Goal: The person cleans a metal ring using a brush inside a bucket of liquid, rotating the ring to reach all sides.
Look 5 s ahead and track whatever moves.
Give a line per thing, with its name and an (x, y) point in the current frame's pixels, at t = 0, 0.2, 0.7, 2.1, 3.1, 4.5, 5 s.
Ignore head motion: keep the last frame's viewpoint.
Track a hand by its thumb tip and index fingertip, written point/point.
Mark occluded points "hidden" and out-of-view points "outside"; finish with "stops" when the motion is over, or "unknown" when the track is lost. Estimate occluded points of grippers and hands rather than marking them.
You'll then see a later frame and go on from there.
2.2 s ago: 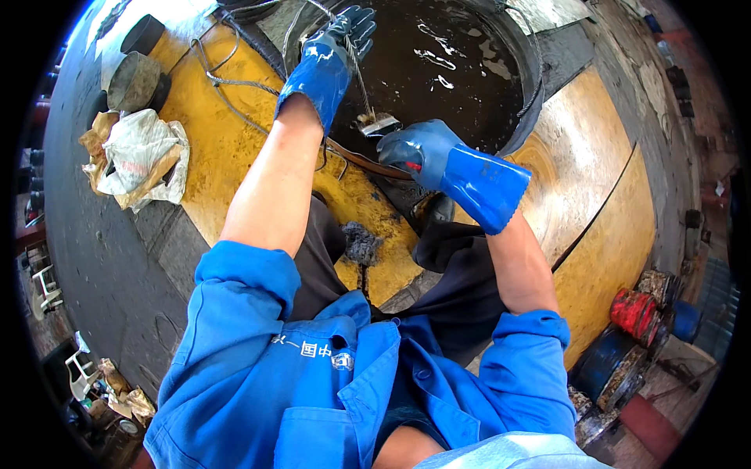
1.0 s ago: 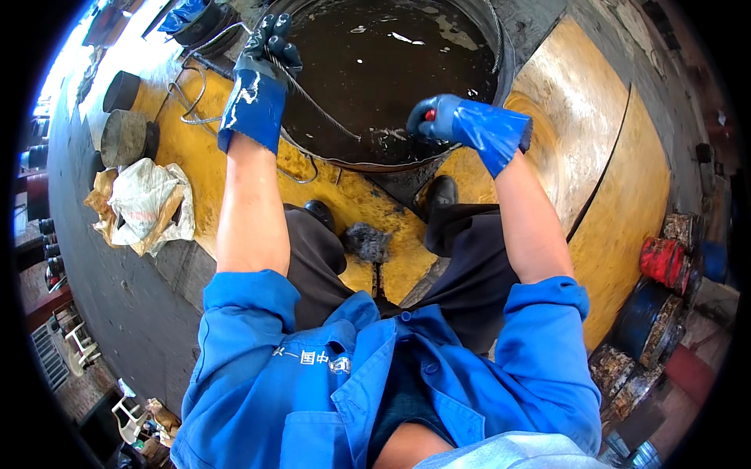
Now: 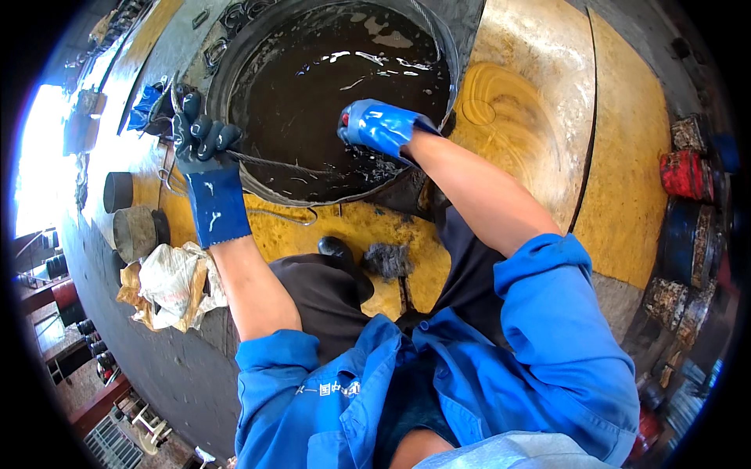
paintbrush with red-tipped handle: (347, 135) (339, 135) (343, 161) (317, 147) (385, 165) (332, 168) (359, 175)
steel wire rope sling: (225, 152) (234, 146) (229, 152) (279, 129) (274, 134) (281, 127) (275, 136)
left hand: (176, 115)/(194, 94) (180, 115)/(197, 90) (172, 120)/(188, 98) (296, 121)/(308, 122) (260, 119)/(275, 113) (269, 114)/(282, 107) (255, 113)/(273, 105)
right hand: (347, 132)/(350, 129) (324, 115)/(327, 117) (345, 161)/(343, 159) (330, 158)/(326, 149) (405, 162)/(392, 167) (325, 173)/(316, 166) (363, 180)/(354, 175)

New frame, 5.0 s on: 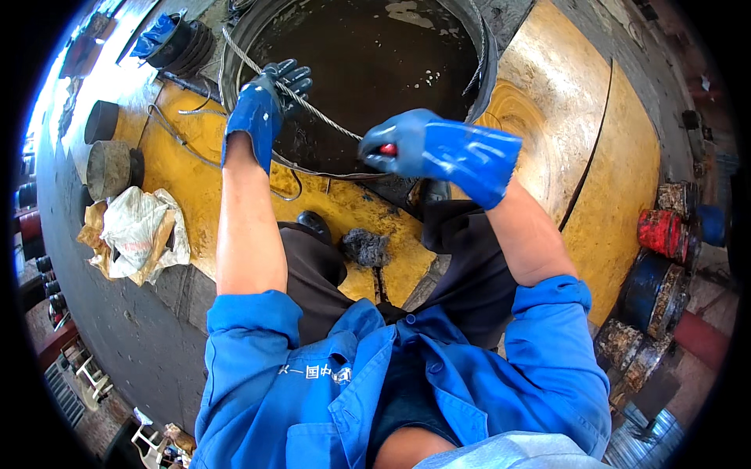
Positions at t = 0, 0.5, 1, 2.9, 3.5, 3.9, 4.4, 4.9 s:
paintbrush with red-tipped handle: (375, 154) (444, 125) (428, 115) (419, 111) (413, 113) (414, 103) (407, 101) (429, 84)
steel wire rope sling: (291, 94) (294, 122) (299, 132) (301, 129) (303, 140) (362, 135) (359, 145) (350, 124)
left hand: (278, 64)/(298, 61) (229, 75)/(236, 67) (223, 74)/(230, 70) (214, 82)/(213, 84) (228, 70)/(239, 71) (347, 122)/(346, 89) (349, 149)/(346, 142) (334, 126)/(339, 122)
right hand: (379, 160)/(371, 153) (442, 101)/(433, 97) (423, 82)/(419, 82) (401, 136)/(395, 127) (400, 149)/(397, 144) (394, 135)/(392, 132) (395, 102)/(392, 95) (440, 62)/(430, 58)

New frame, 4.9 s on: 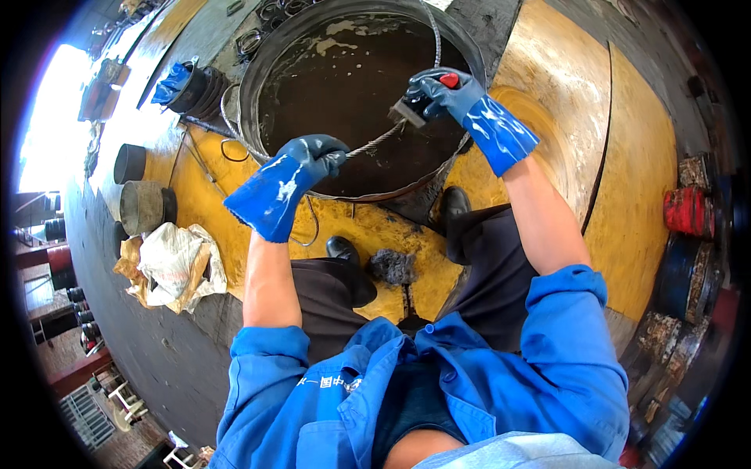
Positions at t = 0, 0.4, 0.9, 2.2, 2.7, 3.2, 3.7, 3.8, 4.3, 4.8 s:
paintbrush with red-tipped handle: (418, 104) (434, 69) (397, 102) (365, 71) (358, 43) (276, 65) (178, 83) (159, 95) (241, 90) (365, 100)
steel wire rope sling: (354, 152) (354, 163) (329, 155) (331, 134) (344, 112) (270, 102) (190, 53) (174, 56) (248, 122) (333, 110)
left hand: (340, 156)/(345, 152) (334, 176)/(335, 170) (305, 172)/(308, 165) (288, 179)/(290, 171) (301, 172)/(304, 161) (233, 168)/(237, 156) (213, 188)/(212, 174) (211, 191)/(210, 176) (229, 177)/(228, 167) (265, 135)/(269, 121)
right hand: (423, 82)/(415, 80) (433, 72)/(426, 62) (401, 95)/(394, 91) (389, 50)/(382, 50) (372, 22)/(369, 24) (279, 42)/(282, 47) (167, 78)/(183, 78) (153, 93)/(169, 85) (254, 58)/(253, 57) (410, 65)/(397, 65)

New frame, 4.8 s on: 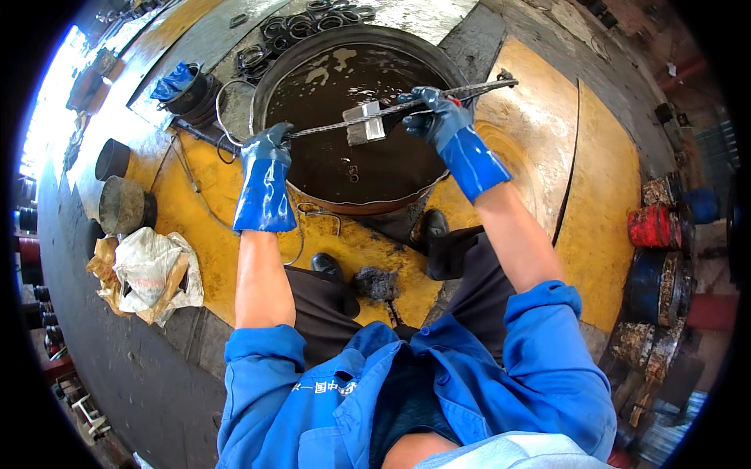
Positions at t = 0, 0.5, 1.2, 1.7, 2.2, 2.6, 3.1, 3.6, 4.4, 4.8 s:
paintbrush with red-tipped handle: (381, 117) (370, 141) (342, 143) (332, 141) (378, 144) (403, 161) (405, 146) (359, 141) (363, 143) (345, 147)
steel wire rope sling: (352, 122) (361, 138) (330, 134) (322, 131) (328, 138) (334, 155) (321, 162) (298, 156) (292, 148) (301, 149)
left hand: (281, 137)/(288, 124) (288, 150)/(286, 127) (273, 136)/(267, 121) (254, 142)/(260, 135) (274, 154)/(293, 150) (286, 141)/(299, 133) (306, 147)/(319, 139) (305, 146)/(315, 143) (306, 139)/(307, 138) (322, 143)/(318, 142)
right hand: (424, 92)/(412, 91) (403, 118)/(396, 119) (370, 116)/(364, 119) (350, 111)/(344, 113) (400, 123)/(395, 123) (421, 136)/(416, 139) (412, 116)/(407, 124) (369, 116)/(360, 117) (370, 120)/(362, 132) (360, 109)/(350, 117)

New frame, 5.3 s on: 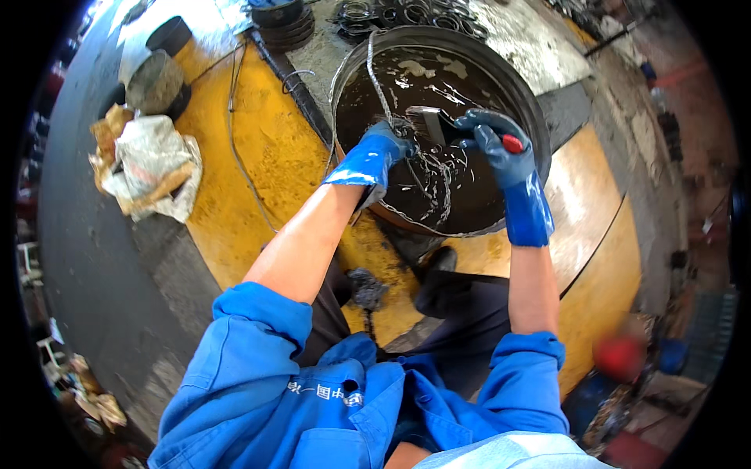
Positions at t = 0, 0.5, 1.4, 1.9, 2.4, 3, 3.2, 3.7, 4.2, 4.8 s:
paintbrush with red-tipped handle: (452, 131) (409, 84) (389, 76) (417, 46) (431, 72) (413, 98) (425, 107) (426, 98) (424, 155) (444, 189)
steel wire rope sling: (390, 121) (419, 114) (418, 110) (418, 104) (399, 110) (395, 116) (390, 103) (376, 89) (378, 108) (386, 105)
left hand: (413, 149)/(402, 131) (442, 149)/(432, 140) (445, 159)/(437, 148) (436, 146)/(425, 139) (428, 148)/(424, 148) (418, 160)/(412, 153) (422, 156)/(407, 147) (368, 107)/(392, 107) (397, 113)/(391, 110) (405, 109)/(407, 111)
right hand: (476, 129)/(472, 114) (429, 87)/(415, 84) (409, 75)/(395, 73) (438, 40)/(434, 31) (468, 57)/(453, 57) (432, 77)/(418, 83) (435, 76)/(427, 86) (443, 75)/(435, 82) (439, 113)/(428, 124) (438, 180)/(436, 179)

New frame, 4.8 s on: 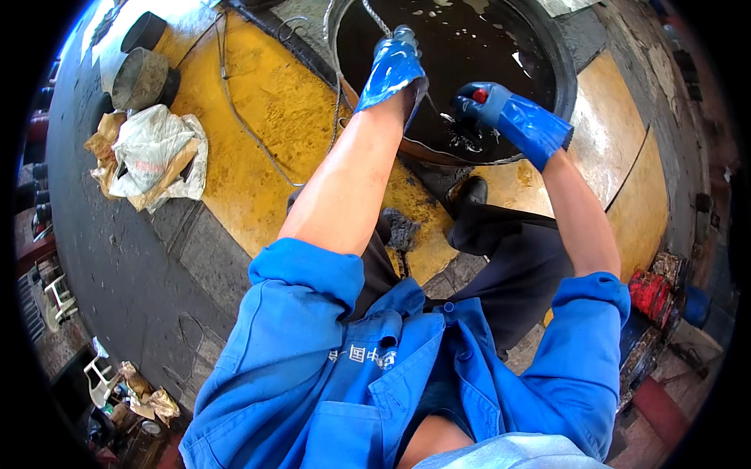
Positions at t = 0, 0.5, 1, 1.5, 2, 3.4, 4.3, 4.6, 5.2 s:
paintbrush with red-tipped handle: (467, 114) (477, 124) (486, 112) (479, 115) (457, 114) (480, 96) (438, 117) (434, 100) (442, 102)
steel wire rope sling: (386, 30) (406, 57) (402, 58) (397, 58) (402, 49) (395, 38) (406, 45) (433, 35) (426, 13)
left hand: (408, 31)/(412, 34) (435, 60)/(446, 65) (425, 56)/(444, 58) (377, 5)/(406, 4) outside/(418, 4) (394, 6)/(402, 4) outside (442, 11)/(454, 18) (434, 8)/(443, 17)
right hand: (458, 104)/(457, 104) (480, 123)/(478, 119) (482, 109)/(479, 103) (484, 115)/(483, 106) (464, 123)/(462, 117) (495, 67)/(480, 71) (438, 118)/(436, 112) (436, 100)/(437, 98) (431, 101)/(427, 95)

